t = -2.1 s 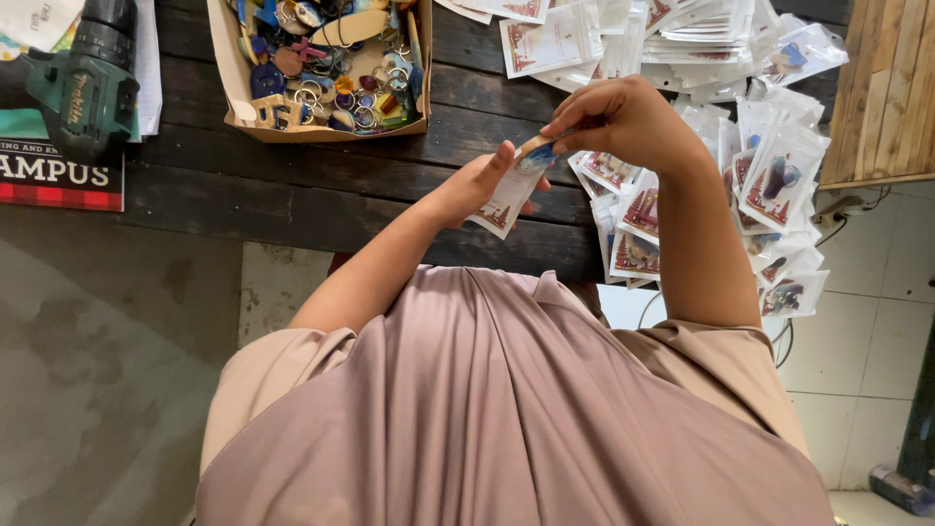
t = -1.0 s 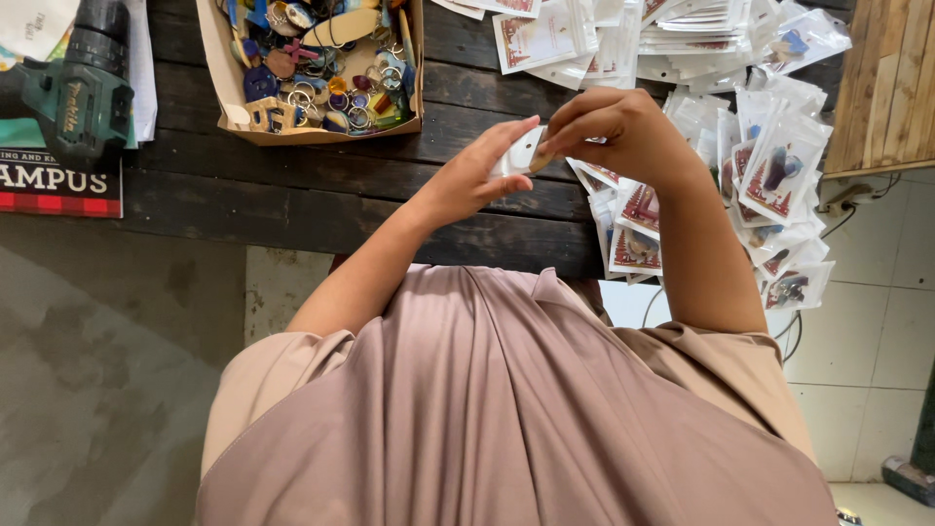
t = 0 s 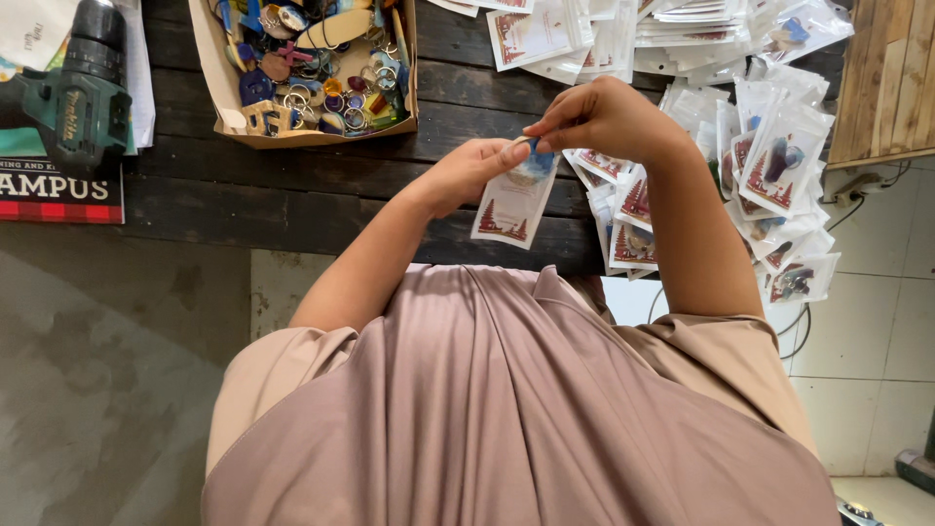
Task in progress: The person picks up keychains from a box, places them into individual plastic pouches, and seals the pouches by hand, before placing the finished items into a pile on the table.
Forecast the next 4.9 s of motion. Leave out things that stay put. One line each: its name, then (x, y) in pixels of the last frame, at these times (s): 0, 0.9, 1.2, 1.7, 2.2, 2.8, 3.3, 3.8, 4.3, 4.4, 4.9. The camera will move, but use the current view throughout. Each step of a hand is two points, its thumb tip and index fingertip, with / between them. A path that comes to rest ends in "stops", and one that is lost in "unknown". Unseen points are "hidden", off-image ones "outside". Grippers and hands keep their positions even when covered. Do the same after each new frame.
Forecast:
round blue and white keychain: (532, 161) (519, 155) (518, 168) (509, 166) (508, 172) (519, 168) (515, 183) stops
white plastic pouch with red print: (516, 196) (503, 195) (500, 204) (495, 190) (499, 192) (507, 184) stops
left hand: (523, 142)/(534, 167) (522, 157)/(540, 165) (530, 157)/(540, 174) (490, 101)/(537, 163) (484, 100)/(524, 168) (515, 128)/(541, 166) (517, 129)/(540, 164) (515, 123)/(546, 155) (515, 126)/(541, 162) (516, 129)/(536, 168) (515, 121)/(533, 163)
right hand: (543, 151)/(537, 141) (527, 139)/(527, 130) (532, 154)/(531, 146) (532, 108)/(520, 139) (525, 162)/(511, 145) (562, 124)/(534, 141) (558, 140)/(526, 151) (540, 127)/(538, 130) (543, 113)/(533, 155) (545, 114)/(533, 160) (535, 158)/(536, 163)

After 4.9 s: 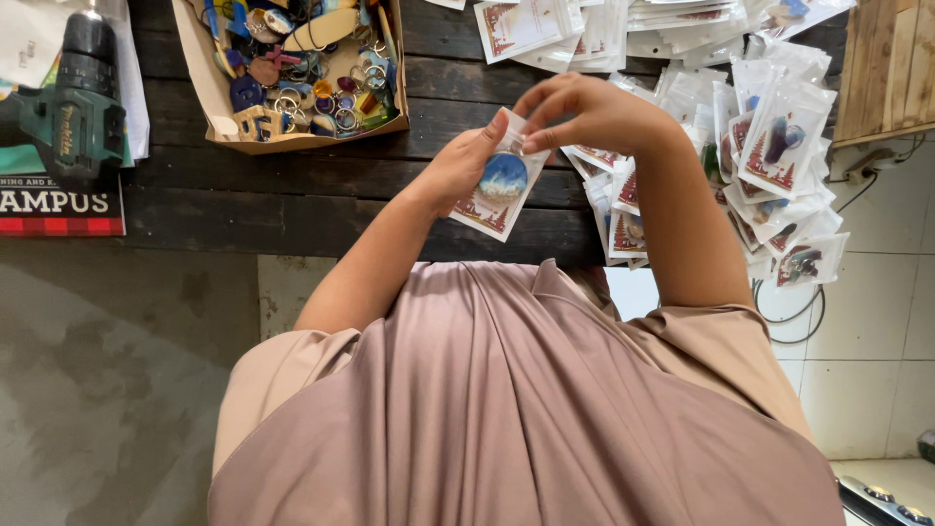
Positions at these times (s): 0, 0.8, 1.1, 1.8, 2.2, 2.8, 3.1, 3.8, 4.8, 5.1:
round blue and white keychain: (503, 177) (500, 188) (497, 186) (499, 163) (507, 160) (503, 160) (505, 159) (580, 135) (843, 95) (843, 95)
white plastic pouch with red print: (500, 175) (505, 178) (502, 173) (500, 146) (505, 142) (507, 143) (505, 139) (588, 112) (849, 80) (849, 80)
left hand: (504, 114)/(526, 155) (507, 115)/(531, 152) (502, 114)/(521, 152) (498, 98)/(505, 95) (499, 109)/(508, 98) (492, 106)/(496, 114) (488, 92)/(501, 110) (459, 87)/(501, 86) (472, 117)/(498, 120) (470, 117)/(494, 115)
right hand: (526, 150)/(528, 155) (524, 147)/(532, 169) (524, 157)/(519, 167) (510, 117)/(517, 103) (538, 98)/(520, 110) (523, 103)/(517, 117) (542, 99)/(520, 117) (598, 141)/(631, 102) (907, 74)/(900, 69) outside

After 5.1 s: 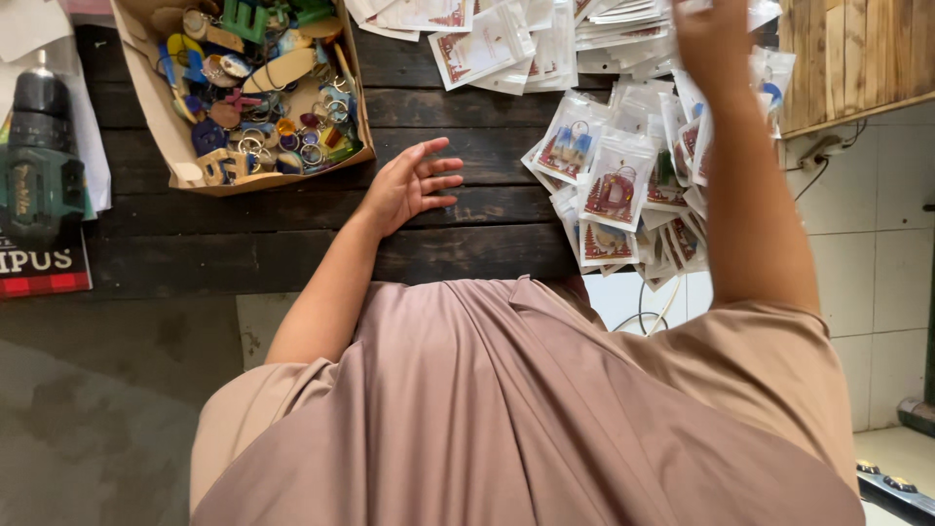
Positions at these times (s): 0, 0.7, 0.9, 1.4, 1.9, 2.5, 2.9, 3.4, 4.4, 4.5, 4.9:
white plastic pouch with red print: (481, 47) (499, 38) (459, 168) (449, 195) (446, 193) (443, 195) (438, 195) (441, 199) (440, 200) (441, 197) (435, 191)
pouch with blue letter keychain: (571, 139) (571, 139) (571, 139) (571, 139) (567, 141) (722, 9) (772, 18) (734, 41) (723, 55) stops
pouch with maroon letter D keychain: (618, 181) (618, 181) (618, 181) (618, 181) (618, 181) (618, 181) (618, 181) (618, 181) (696, 37) outside (723, 16)
left hand: (422, 148)/(446, 143) (422, 145)/(463, 150) (433, 150)/(489, 149) (428, 161)/(480, 173) (424, 162)/(478, 175) (422, 162)/(475, 175) (414, 163)/(468, 173) (413, 165)/(472, 182) (412, 168)/(471, 183) (409, 166)/(469, 178) (406, 162)/(465, 170)
right hand: (670, 21)/outside (553, 33)/(548, 34) (491, 134)/(475, 130) (467, 177)/(467, 163) (564, 142)/(579, 96) (793, 7)/(800, 0) (814, 6)/outside (769, 29)/(809, 17) (758, 18)/(750, 9) outside (776, 32)/(780, 35)

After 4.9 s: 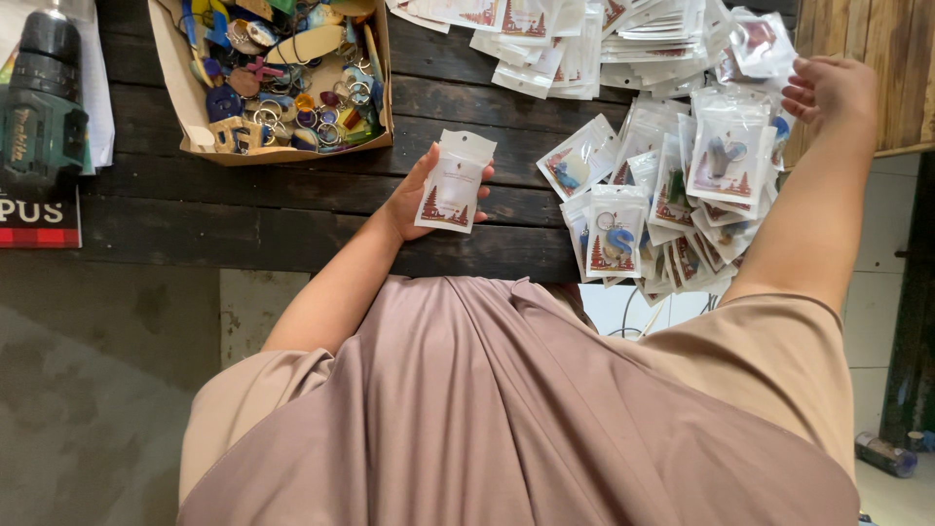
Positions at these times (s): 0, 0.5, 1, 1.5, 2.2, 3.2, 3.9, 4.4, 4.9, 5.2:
white plastic pouch with red print: (454, 181) (469, 180) (464, 191) (467, 185) (459, 185) (455, 191) (449, 205) (458, 211) (450, 210) (445, 202)
light blue letter B keychain: (358, 83) (358, 83) (358, 83) (358, 83) (352, 81) (512, 154) (503, 145) (481, 168) (462, 182) (447, 198)
left hand: (436, 146)/(490, 162) (448, 145)/(508, 160) (435, 129)/(495, 155) (443, 119)/(507, 157) (444, 119)/(498, 165) (429, 131)/(493, 161) (438, 143)/(497, 183) (440, 140)/(508, 192) (436, 139)/(501, 186) (426, 130)/(497, 168)
right hand: (799, 65)/(802, 68) (601, 134)/(591, 109) (479, 177)/(487, 168) (373, 60)/(358, 65) (354, 89)/(342, 55) (523, 166)/(523, 153) (495, 148)/(504, 123) (482, 163)/(487, 148) (463, 171)/(468, 162) (465, 126)/(464, 167)

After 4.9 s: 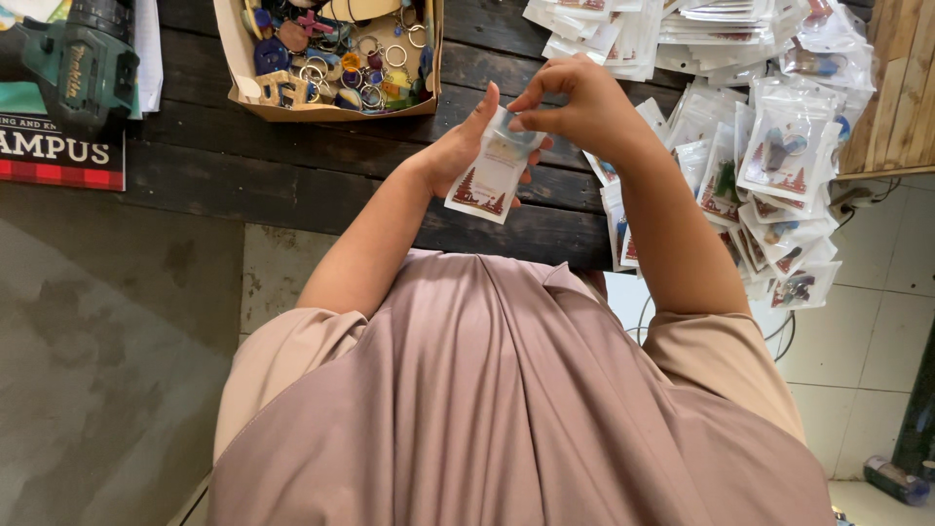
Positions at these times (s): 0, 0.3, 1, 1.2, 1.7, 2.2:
white plastic pouch with red print: (494, 167) (491, 156) (503, 141) (512, 140) (530, 132) (529, 119)
light blue letter B keychain: (510, 137) (494, 152) (498, 163) (507, 163) (524, 156) (532, 144)
left hand: (489, 86)/(548, 147) (480, 74)/(548, 126) (474, 66)/(529, 120) (486, 68)/(505, 132) (517, 98)/(512, 119) (486, 90)/(509, 93)
right hand: (512, 126)/(518, 116) (523, 72)/(515, 120) (526, 118)/(535, 94) (528, 106)/(534, 106) (540, 103)/(537, 105) (548, 132)/(569, 98)

